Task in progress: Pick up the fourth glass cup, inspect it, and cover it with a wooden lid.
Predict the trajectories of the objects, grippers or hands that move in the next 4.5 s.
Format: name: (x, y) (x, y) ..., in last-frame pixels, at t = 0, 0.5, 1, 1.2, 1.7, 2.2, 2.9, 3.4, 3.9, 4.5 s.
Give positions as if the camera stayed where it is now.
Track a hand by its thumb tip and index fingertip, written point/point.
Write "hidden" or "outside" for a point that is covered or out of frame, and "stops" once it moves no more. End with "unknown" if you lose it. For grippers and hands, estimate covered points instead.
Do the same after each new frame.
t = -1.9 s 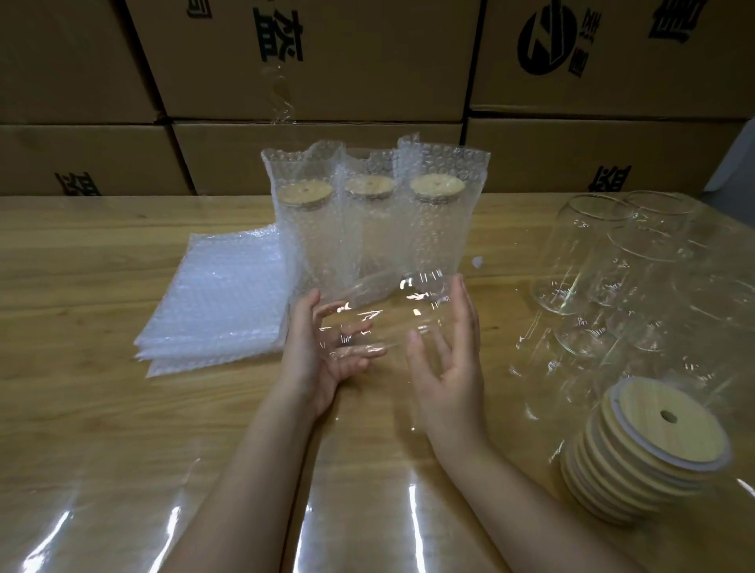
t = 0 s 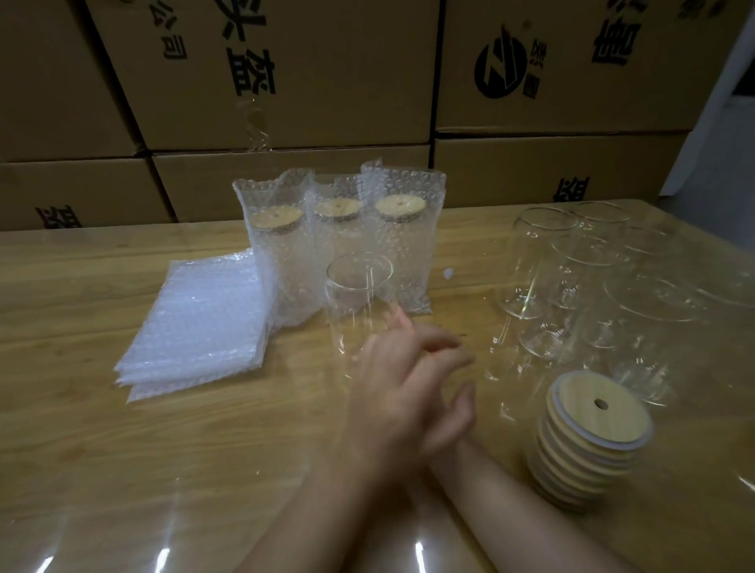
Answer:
round wooden lid: (600, 408) (477, 319) (367, 241) (363, 256) (351, 258) (355, 263) (359, 269) stops

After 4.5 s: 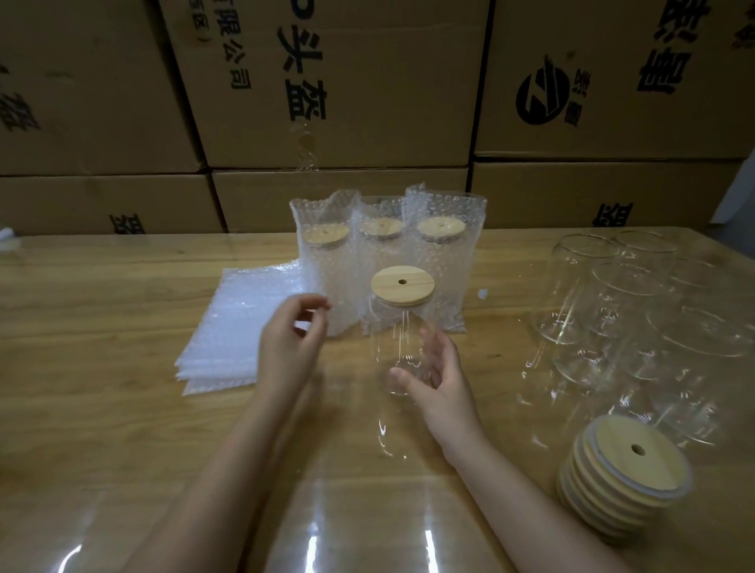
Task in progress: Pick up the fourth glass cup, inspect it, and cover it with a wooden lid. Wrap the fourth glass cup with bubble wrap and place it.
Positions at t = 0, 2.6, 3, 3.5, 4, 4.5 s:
bubble wrap bag: (238, 324) (344, 220) (344, 305) (369, 326) (339, 326) (350, 310)
right hand: (390, 375)/(423, 323) (477, 206)/(452, 210) (444, 250)/(439, 241) (363, 297)/(358, 268) (348, 294)/(337, 290) (371, 268)/(354, 264)

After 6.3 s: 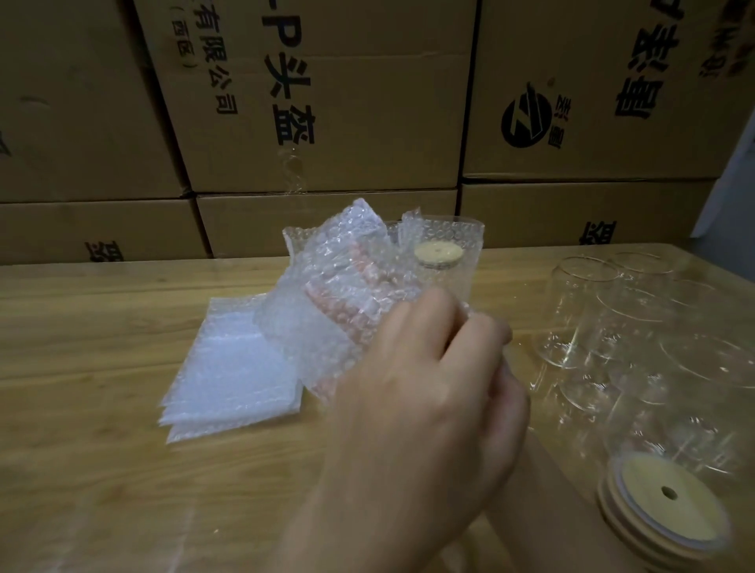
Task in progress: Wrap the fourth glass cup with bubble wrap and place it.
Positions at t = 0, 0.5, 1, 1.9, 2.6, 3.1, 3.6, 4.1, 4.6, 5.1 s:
clear glass cup: (406, 381) (406, 381) (406, 381) (406, 381) (404, 376) (456, 219) (432, 250) (456, 276) (402, 354) (410, 306)
round wooden lid: (403, 318) (403, 318) (403, 318) (403, 318) (404, 317) (549, 214) (526, 211) (500, 203) (421, 284) (466, 246)
bubble wrap bag: (344, 301) (380, 353) (330, 331) (364, 354) (327, 366) (333, 344) (348, 347) (389, 359) (367, 377) (386, 365)
left hand: (499, 352)/(496, 344) (348, 294)/(336, 290) (298, 278)/(293, 278) (369, 373)/(365, 380) (344, 347)/(335, 354) (340, 335)/(329, 337) (337, 357)/(338, 349) (401, 316)/(397, 314) (353, 325)/(353, 321) (381, 298)/(364, 270)

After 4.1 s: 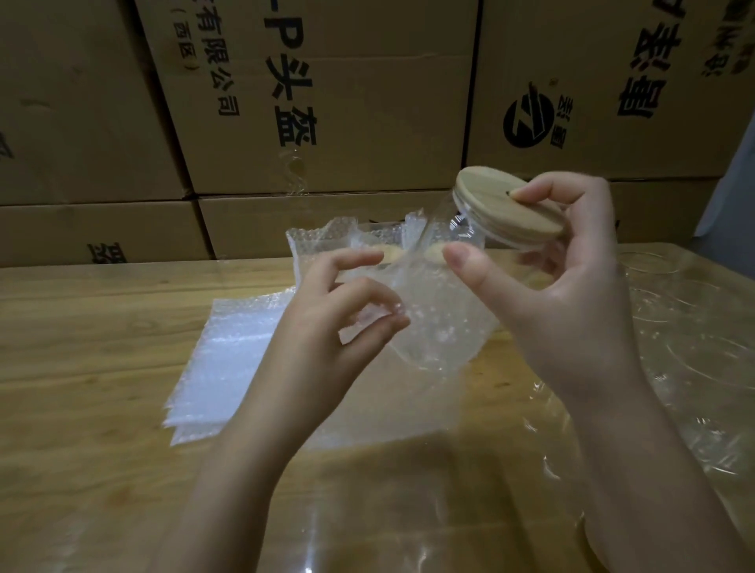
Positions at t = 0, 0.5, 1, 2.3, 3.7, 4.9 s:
clear glass cup: (466, 278) (409, 355) (418, 308) (398, 383) (390, 389) (391, 395)
round wooden lid: (510, 203) (427, 285) (475, 247) (406, 322) (385, 336) (387, 342)
bubble wrap bag: (395, 360) (372, 378) (393, 366) (394, 380) (391, 369) (394, 380)
left hand: (408, 317)/(402, 314) (358, 326)/(357, 322) (387, 299)/(370, 271) (370, 349)/(380, 295) (329, 311)/(333, 312) (336, 324)/(338, 323)
right hand: (448, 248)/(516, 193) (382, 314)/(427, 284) (427, 266)/(476, 242) (370, 337)/(399, 320) (478, 277)/(440, 281) (447, 308)/(411, 307)

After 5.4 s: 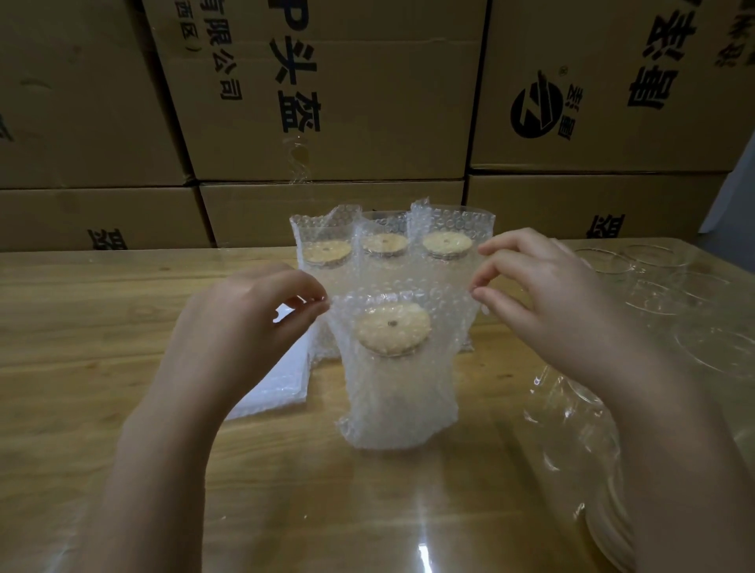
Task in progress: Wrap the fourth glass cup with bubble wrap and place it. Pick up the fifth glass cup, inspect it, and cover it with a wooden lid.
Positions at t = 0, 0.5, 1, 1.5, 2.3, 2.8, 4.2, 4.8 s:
clear glass cup: (396, 380) (384, 375) (383, 385) (388, 383) (520, 309) (511, 281) (507, 288) (508, 291)
round wooden lid: (393, 327) (379, 321) (382, 331) (391, 332) (525, 249) (513, 230) (508, 241) (514, 244)
bubble wrap bag: (398, 366) (385, 360) (382, 371) (383, 367) (520, 300) (514, 273) stops
clear glass cup: (585, 301) (585, 301) (585, 301) (585, 301) (585, 301) (585, 301) (585, 301) (611, 304)
left hand: (322, 306)/(321, 309) (314, 292)/(313, 299) (324, 309)/(319, 313) (319, 285)/(317, 278) (371, 368)/(374, 380) (375, 371)/(377, 382) (374, 376)/(378, 386) (375, 377)/(379, 388)
right hand: (470, 289)/(468, 297) (466, 284)/(463, 290) (372, 400)/(378, 262) (366, 368)/(405, 324) (500, 266)/(523, 208) (487, 245)/(521, 206) (486, 267)/(515, 234) (572, 258)/(598, 245)

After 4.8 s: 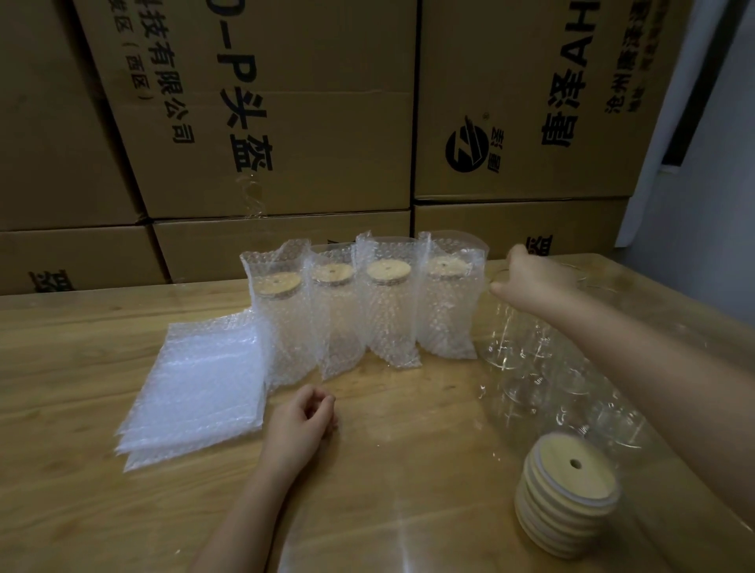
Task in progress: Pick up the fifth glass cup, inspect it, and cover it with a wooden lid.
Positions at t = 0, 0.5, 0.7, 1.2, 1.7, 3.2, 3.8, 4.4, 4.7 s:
clear glass cup: (516, 317) (512, 270) (537, 156) (350, 379) (354, 382) (324, 382) (340, 388) (330, 378) (329, 381)
left hand: (328, 398)/(332, 409) (327, 400)/(332, 411) (324, 395)/(328, 407) (290, 367)/(304, 361) (328, 373)/(311, 355) (258, 368)/(291, 364) (286, 366)/(300, 365) (268, 363)/(290, 362) (282, 365)/(290, 366)
right hand: (494, 278)/(515, 266) (517, 245)/(516, 254) (534, 155)/(538, 153) (394, 375)/(385, 365) (406, 366)/(396, 365) (377, 379)/(375, 346) (389, 369)/(369, 382) (389, 365)/(367, 352) (370, 377)/(383, 341)

